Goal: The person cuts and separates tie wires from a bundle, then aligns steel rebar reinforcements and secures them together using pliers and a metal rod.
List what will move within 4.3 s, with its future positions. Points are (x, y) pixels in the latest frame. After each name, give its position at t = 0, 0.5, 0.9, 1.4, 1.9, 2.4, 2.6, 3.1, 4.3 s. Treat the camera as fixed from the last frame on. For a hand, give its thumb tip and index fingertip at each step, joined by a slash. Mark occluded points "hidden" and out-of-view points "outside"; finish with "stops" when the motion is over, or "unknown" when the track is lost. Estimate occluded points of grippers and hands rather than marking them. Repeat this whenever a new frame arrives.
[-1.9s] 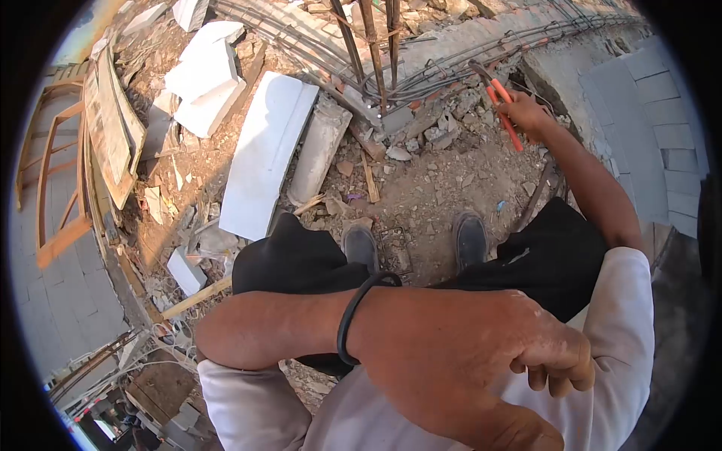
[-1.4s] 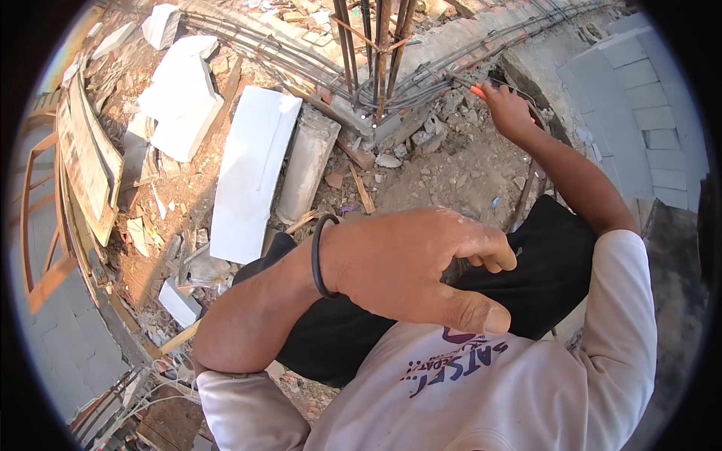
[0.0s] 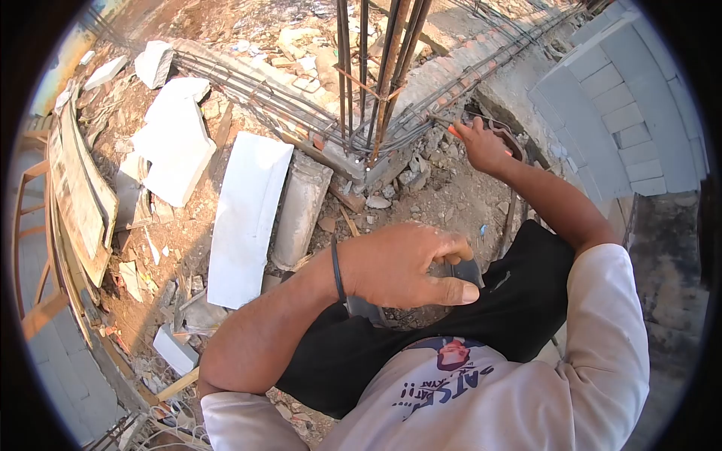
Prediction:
orange-handled pliers: (456, 131) (456, 137) (471, 152) (487, 164) (471, 140) (466, 136) (465, 136) (462, 131) (468, 139)
left hand: (470, 301)/(458, 262) (460, 276)/(452, 241) (449, 157)/(433, 153) (471, 148)/(474, 155) (456, 126)/(466, 133) (465, 130)/(468, 130) (463, 132)/(468, 129) (460, 127)/(468, 125) (456, 115)/(464, 125)
right hand: (472, 145)/(457, 123) (470, 148)/(466, 136) (492, 157)/(503, 157) (490, 175)/(483, 164) (483, 161)/(483, 150) (482, 161)/(478, 143) (482, 161)/(478, 143) (479, 156)/(476, 142) (480, 156)/(484, 138)

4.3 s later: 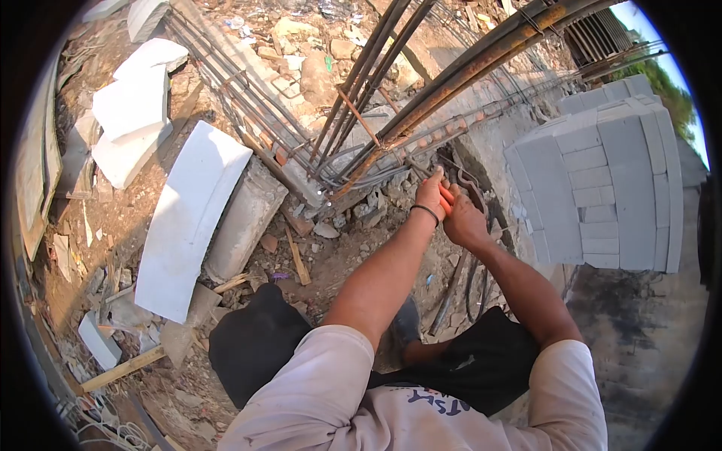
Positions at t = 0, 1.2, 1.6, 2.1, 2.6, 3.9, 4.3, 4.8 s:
orange-handled pliers: (442, 194) (452, 204) (460, 219) (455, 216) (460, 211) (457, 192) (467, 180) (477, 187)
left hand: (438, 166)/(443, 178) (442, 194)/(457, 197) (419, 187)/(410, 183) (420, 187)/(409, 168) (425, 204)/(410, 178) (459, 118)/(452, 113) (424, 244)/(411, 224) (308, 162)/(315, 175)
right hand: (450, 214)/(459, 196) (470, 223)/(472, 217) (478, 235)/(477, 231) (472, 231)/(471, 227) (475, 227)/(474, 224) (466, 212)/(463, 206) (467, 198)/(468, 193) (480, 203)/(483, 197)

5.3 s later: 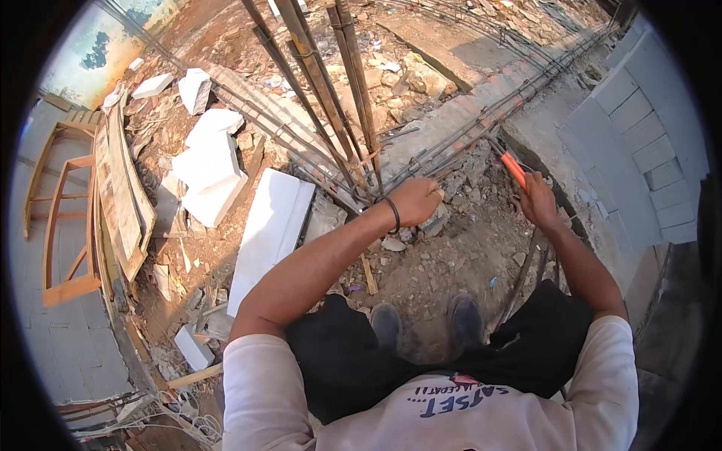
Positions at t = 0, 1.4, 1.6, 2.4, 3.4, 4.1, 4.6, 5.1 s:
orange-handled pliers: (513, 169) (538, 214) (534, 253) (558, 276) (592, 196) (523, 102) (526, 113) (593, 184)
left hand: (444, 198)/(434, 197) (416, 154)/(405, 167) (414, 154)/(406, 171) (416, 154)/(406, 167) (425, 151)/(411, 160) (488, 108)/(482, 121) (489, 106)/(484, 118) (490, 104)/(486, 115)
right hand: (522, 189)/(526, 181) (543, 233)/(549, 224) (534, 269)/(544, 266) (567, 297)/(574, 284) (603, 207)/(605, 198) (539, 117)/(540, 95) (544, 126)/(543, 107) (600, 195)/(608, 183)

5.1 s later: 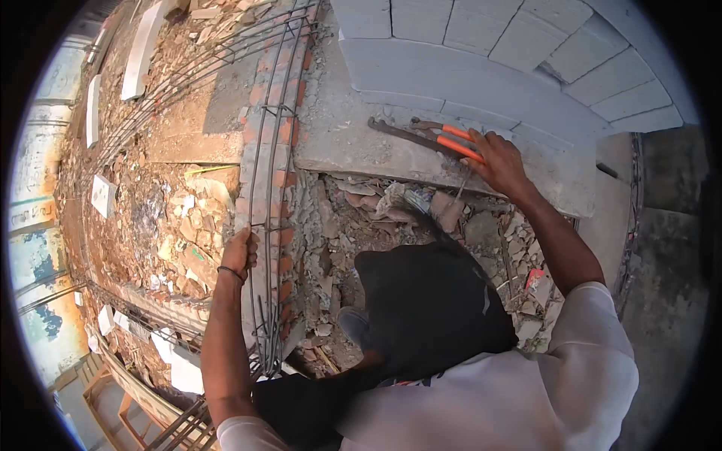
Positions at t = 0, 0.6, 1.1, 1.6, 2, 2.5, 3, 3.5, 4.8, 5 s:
orange-handled pliers: (455, 140) (472, 147) (472, 147) (472, 147) hidden hidden hidden hidden hidden hidden
looped bundle of tie wire: (446, 237) (446, 237) (471, 268) (257, 111) (110, 145) (138, 129) (147, 131) (148, 119) (139, 139) (138, 140)
left hand: (247, 223)/(255, 240) (247, 226)/(256, 234) (249, 227)/(259, 233) (215, 241)/(229, 216) (153, 289)/(163, 280) (164, 272)/(172, 275) (163, 268)/(172, 271) (172, 251)/(177, 257) (147, 285)/(150, 283) (150, 281)/(154, 282)
right hand: (472, 162)/(476, 130) (480, 183)/(485, 169) (466, 258)/(470, 252) outside/(187, 3) unknown

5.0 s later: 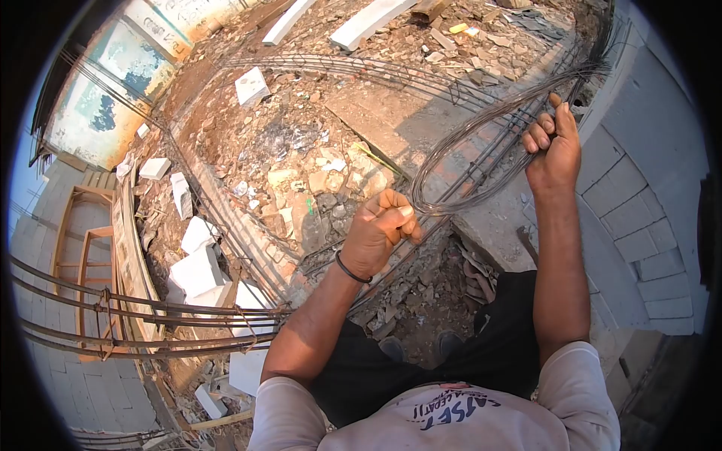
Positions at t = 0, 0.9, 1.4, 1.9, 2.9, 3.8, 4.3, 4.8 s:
looped bundle of tie wire: (500, 141) (497, 142) (490, 142) (490, 146) (474, 149) (495, 147) (496, 140) (505, 125)
thin strand of tie wire: hidden hidden hidden hidden hidden hidden (401, 195) (367, 187)
left hand: (406, 207)/(407, 211) (395, 201)/(389, 192) (384, 203)/(389, 186) (396, 206)/(399, 201) (400, 214)/(400, 212) (406, 209)/(409, 213) (386, 212)/(396, 212) (323, 212)/(323, 241)
right hand: (567, 105)/(549, 96) (565, 108)/(549, 99) (560, 107)/(542, 99) (565, 108)/(547, 99) (554, 106)/(536, 98) (562, 108)/(543, 99) (557, 112)/(540, 104) (548, 102)/(536, 100)

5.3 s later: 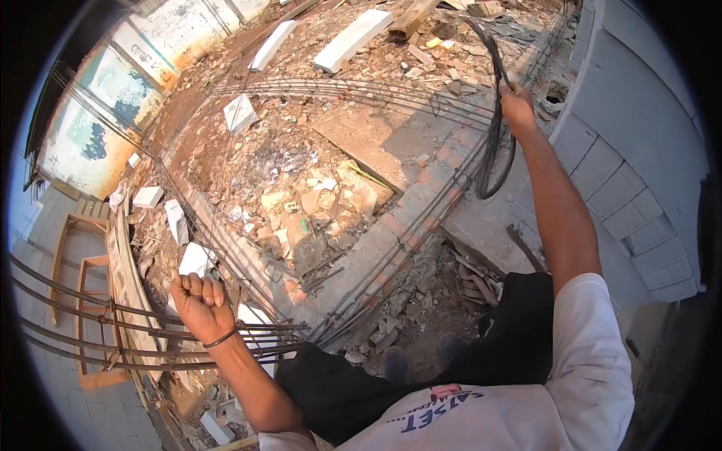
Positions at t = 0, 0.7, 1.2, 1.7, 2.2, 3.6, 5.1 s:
looped bundle of tie wire: (496, 118) (318, 220) (279, 288) stops
thin strand of tie wire: (209, 265) (241, 227) (304, 222) (325, 214) (324, 118) (366, 126) (295, 168)
left hand: (172, 273)/(186, 290) (211, 234)/(228, 247) (245, 203)/(265, 211) (199, 142)/(213, 141) (257, 119)/(278, 104) (352, 130)/(355, 102) (259, 124)/(253, 101)
right hand: (501, 82)/(497, 86) (352, 161)/(352, 167) (341, 227)/(332, 216) (458, 272)/(455, 269) (388, 137)/(357, 89) (382, 130)/(390, 141) (346, 176)/(330, 143)

